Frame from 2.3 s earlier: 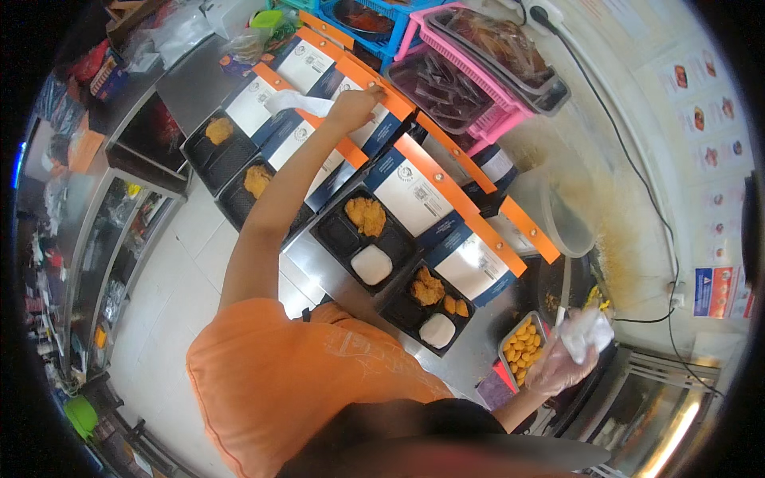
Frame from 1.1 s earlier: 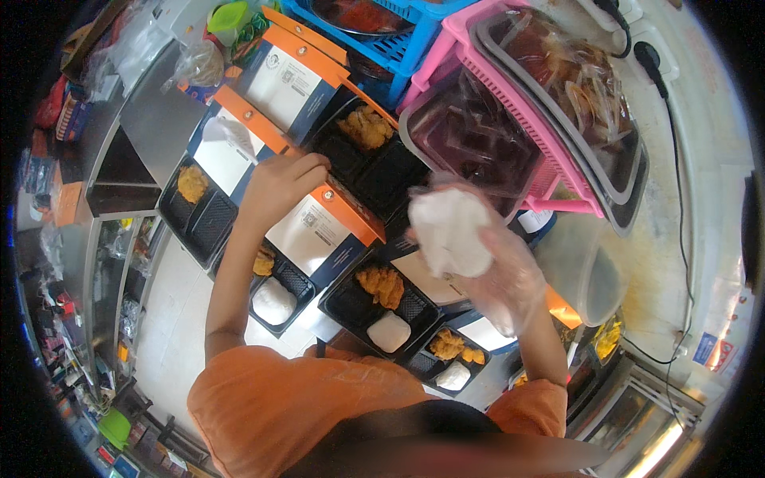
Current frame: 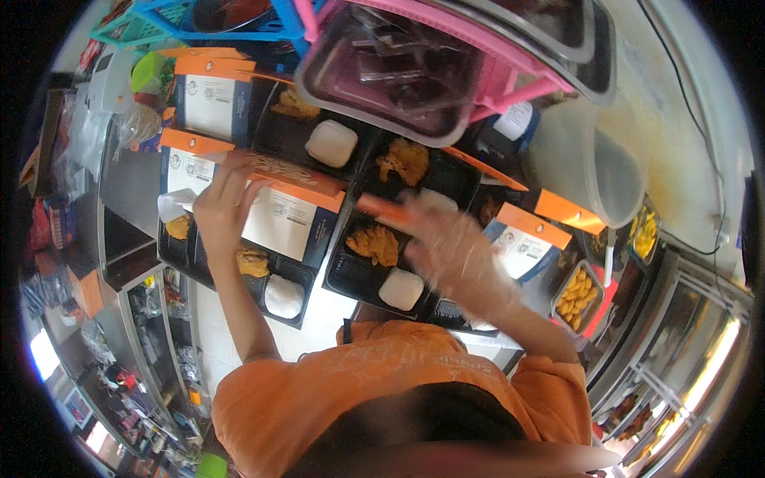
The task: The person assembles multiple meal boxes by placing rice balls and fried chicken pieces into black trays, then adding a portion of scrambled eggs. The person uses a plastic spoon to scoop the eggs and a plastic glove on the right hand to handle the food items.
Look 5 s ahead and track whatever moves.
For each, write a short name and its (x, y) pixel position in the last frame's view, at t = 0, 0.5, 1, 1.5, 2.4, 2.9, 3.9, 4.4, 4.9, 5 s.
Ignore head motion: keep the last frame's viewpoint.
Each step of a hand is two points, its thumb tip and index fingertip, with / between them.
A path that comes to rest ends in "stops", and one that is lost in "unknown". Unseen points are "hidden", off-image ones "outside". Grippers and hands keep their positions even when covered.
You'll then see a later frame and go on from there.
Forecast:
white paper receipt strip: (174, 204) (183, 227) (183, 236) (447, 329) (636, 348) (592, 394) hidden hidden (483, 398) (469, 399)
wrapped white rice ball: hidden hidden hidden hidden (593, 414) (607, 396) hidden hidden (509, 372) (503, 371)
wrapped white rice ball: hidden hidden hidden hidden (617, 401) (617, 401) (615, 396) (610, 398) (590, 393) (582, 379)
left hand: (260, 180)/(250, 166) (269, 189)/(262, 174) (269, 190)/(261, 169) (408, 370)/(414, 385) (611, 349)/(614, 345) (608, 387)/(597, 385) (569, 364)/(553, 353) (559, 362)/(545, 349) (517, 389)/(508, 373) (511, 389)/(498, 371)
right hand: (418, 255)/(416, 216) (323, 155)/(308, 132) (325, 189)/(308, 157) (607, 319)/(621, 293) (599, 412)/(597, 414) (605, 397)/(614, 401) (613, 392)/(615, 394) (611, 395)/(611, 398) (591, 405)/(596, 393) (587, 388)/(589, 375)

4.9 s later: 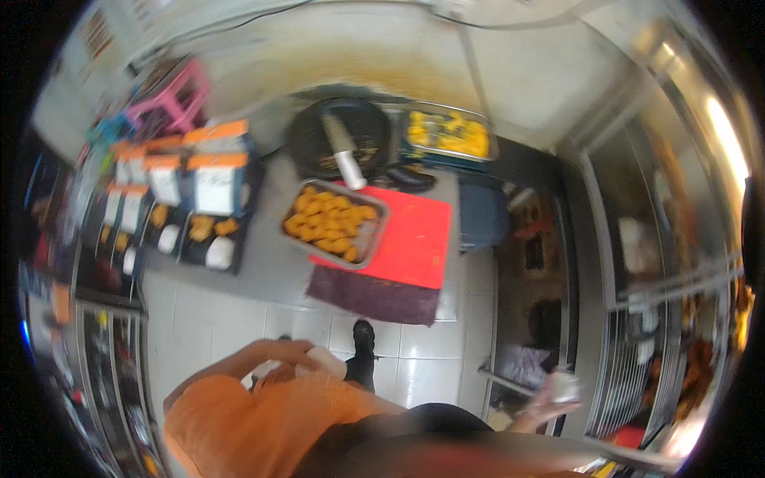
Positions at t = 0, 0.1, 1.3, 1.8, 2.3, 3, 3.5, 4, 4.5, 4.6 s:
white paper receipt strip: (258, 373) (249, 377) (133, 290) (128, 292) (112, 220) (85, 216) (82, 228) (84, 221) (82, 226) (82, 228)
wrapped white rice ball: (324, 361) (312, 359) (115, 280) (113, 278) (114, 200) (108, 175) (132, 215) (119, 212) stops
wrapped white rice ball: (563, 387) (502, 365) (114, 253) (107, 252) stops
left hand: (320, 374)/(325, 364) (305, 370)/(310, 362) (109, 284)/(117, 278) (105, 277)/(115, 275) (107, 206)/(111, 207) (105, 207)/(105, 202) (103, 219)/(99, 214) (103, 213)/(99, 210) (102, 219)/(100, 214) (102, 221)/(100, 216)
right hand: (577, 404)/(578, 383) (526, 377)/(515, 355) (122, 262)/(110, 258) (113, 253)/(104, 245) (119, 186)/(119, 192) (110, 170)/(114, 166) (133, 215)/(134, 203) (123, 199)/(123, 193) (123, 201)/(132, 186) (129, 192)/(139, 180)

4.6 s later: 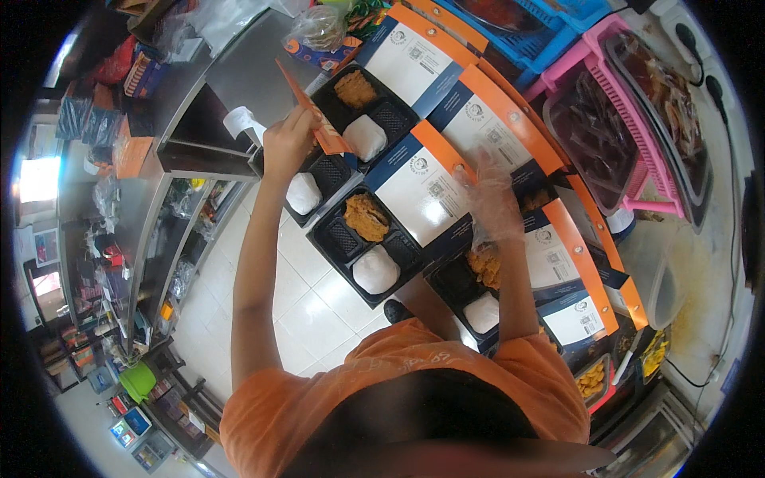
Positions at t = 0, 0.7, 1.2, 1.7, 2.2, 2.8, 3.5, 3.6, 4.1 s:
white paper receipt strip: (243, 123) (240, 136) (239, 132) (243, 135) (247, 127) (363, 288) (457, 425) (460, 428) hidden
orange-edged meal box with black tray: (490, 131) (488, 131) (453, 134) (497, 138) stops
orange-edged meal box with black tray: (317, 143) (312, 148) (308, 149) (310, 144) (309, 144) (327, 132) stops
orange-edged meal box with black tray: (392, 81) (392, 81) (392, 81) (392, 81) (358, 55) (411, 59) stops
left hand: (308, 130)/(312, 122) (303, 133)/(305, 127) (295, 137)/(301, 131) (293, 135)/(300, 130) (299, 131)/(308, 124) (376, 307)/(378, 306) (466, 421)/(474, 420) (474, 422)/(481, 420) (474, 422)/(473, 418)
right hand: (453, 172)/(473, 148) (504, 152)/(522, 116) (482, 167)/(497, 148) (427, 76)/(432, 58) (372, 83)/(380, 58) (421, 342)/(420, 331) (512, 435)/(519, 431) (525, 441)/(531, 438) outside

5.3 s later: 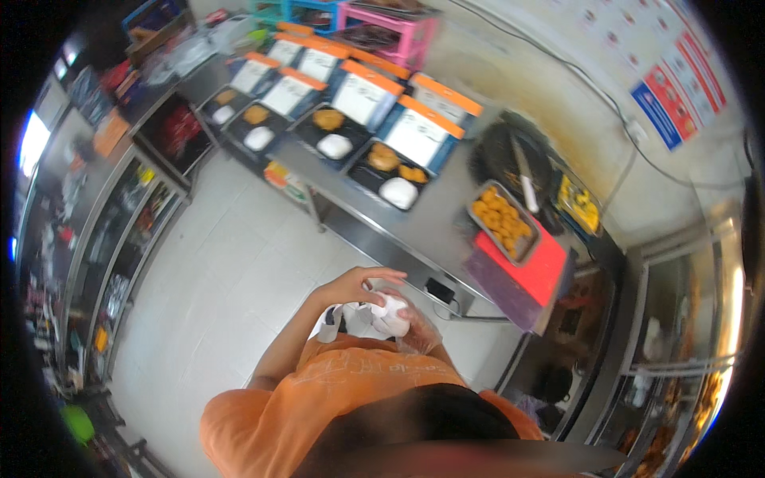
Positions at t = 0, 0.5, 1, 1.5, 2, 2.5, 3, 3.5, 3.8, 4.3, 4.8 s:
white paper receipt strip: (329, 324) (265, 223) (227, 145) (252, 69) (251, 65) (231, 64) (227, 66) (218, 69) (223, 101) (221, 124) (221, 117)
wrapped white rice ball: (390, 315) (311, 229) (262, 118) (319, 129) (332, 110) (309, 92) (306, 103) hidden hidden hidden hidden
orange-edged meal box with black tray: (283, 51) (283, 51) (283, 51) (289, 58) (285, 54) (263, 44) (261, 41) (260, 31) stops
left hand: (386, 299)/(400, 280) (281, 213)/(278, 198) (244, 111)/(243, 104) (297, 57)/(302, 47) (296, 57)/(303, 49) (265, 67)/(272, 60) (260, 69)/(270, 60) (246, 61)/(248, 55) (238, 74)/(228, 77) (245, 95)/(242, 101) (243, 80)/(240, 90)
right hand: (410, 311)/(388, 294) (294, 205)/(282, 204) (252, 88)/(247, 95) (289, 60)/(287, 66) (292, 32)/(297, 35) (286, 70)/(297, 69) (294, 84)/(299, 77) (290, 63)/(293, 63) (263, 53)/(268, 56) (240, 59)/(250, 56) (241, 53)/(248, 60)

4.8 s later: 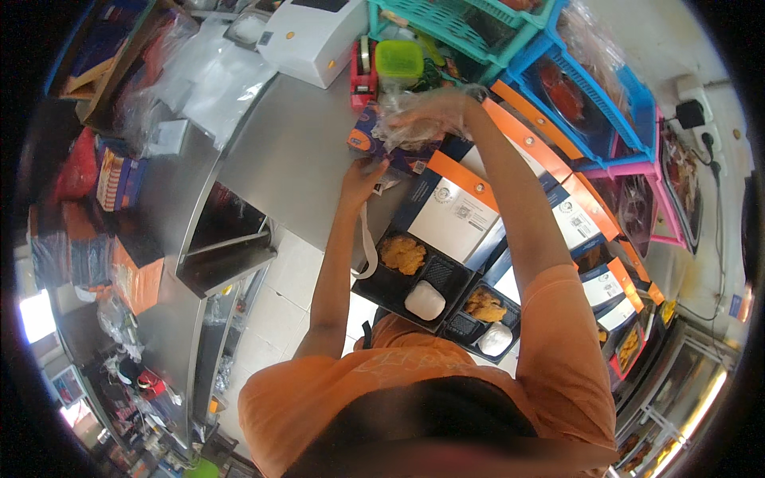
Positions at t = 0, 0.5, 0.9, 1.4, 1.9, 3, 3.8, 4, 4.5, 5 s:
white paper receipt strip: (368, 247) (339, 242) (293, 216) (483, 359) (581, 448) hidden hidden hidden hidden hidden
small blue and orange carton: (385, 143) (314, 160) (289, 148) (297, 139) stops
knotted clear plastic bag with tub: (409, 122) (311, 136) (290, 116) stops
white, orange and green snack box: hidden hidden hidden hidden hidden (584, 466) (591, 440) (582, 407) (589, 376) (613, 348)
left hand: (387, 164)/(368, 160) (323, 163)/(300, 156) (283, 154)/(266, 152) (505, 335)/(506, 323) (601, 438)/(600, 438) (578, 466)/(582, 464) (588, 432)/(594, 428) (572, 414)/(572, 409) (582, 386)/(578, 382) (605, 359)/(599, 361)
right hand: (393, 128)/(391, 122) (289, 138)/(292, 135) (278, 126)/(302, 87) (526, 373)/(532, 360) (559, 439)/(565, 430) (581, 469)/(585, 468) (599, 447)/(601, 442) (614, 409)/(616, 401) (618, 342)/(627, 331) (633, 370)/(640, 357)

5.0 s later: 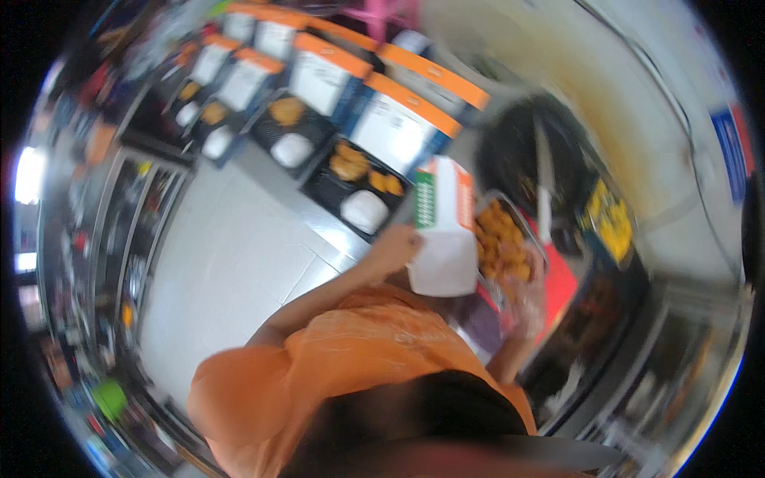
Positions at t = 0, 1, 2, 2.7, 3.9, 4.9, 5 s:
white paper receipt strip: hidden (200, 201) (161, 161) (142, 108) hidden hidden hidden
white, orange and green snack box: (443, 227) (169, 146) (183, 100) (165, 90) (181, 97) (178, 102) (172, 100)
three chicken nuggets: (514, 270) (176, 148) (187, 85) (164, 82) hidden hidden hidden
sauce sachet: hidden hidden (261, 24) (169, 74) hidden hidden hidden
left hand: (422, 242)/(417, 249) (167, 165)/(172, 168) (176, 122)/(177, 121) (158, 114)/(159, 108) (172, 98)/(182, 91) (174, 99)/(184, 92) (169, 96)/(179, 88)
right hand: (501, 275)/(515, 249) (191, 122)/(185, 119) (258, 25)/(267, 19) (158, 106)/(155, 103) (185, 86)/(192, 84) (174, 56)/(180, 38) (170, 51)/(170, 35)

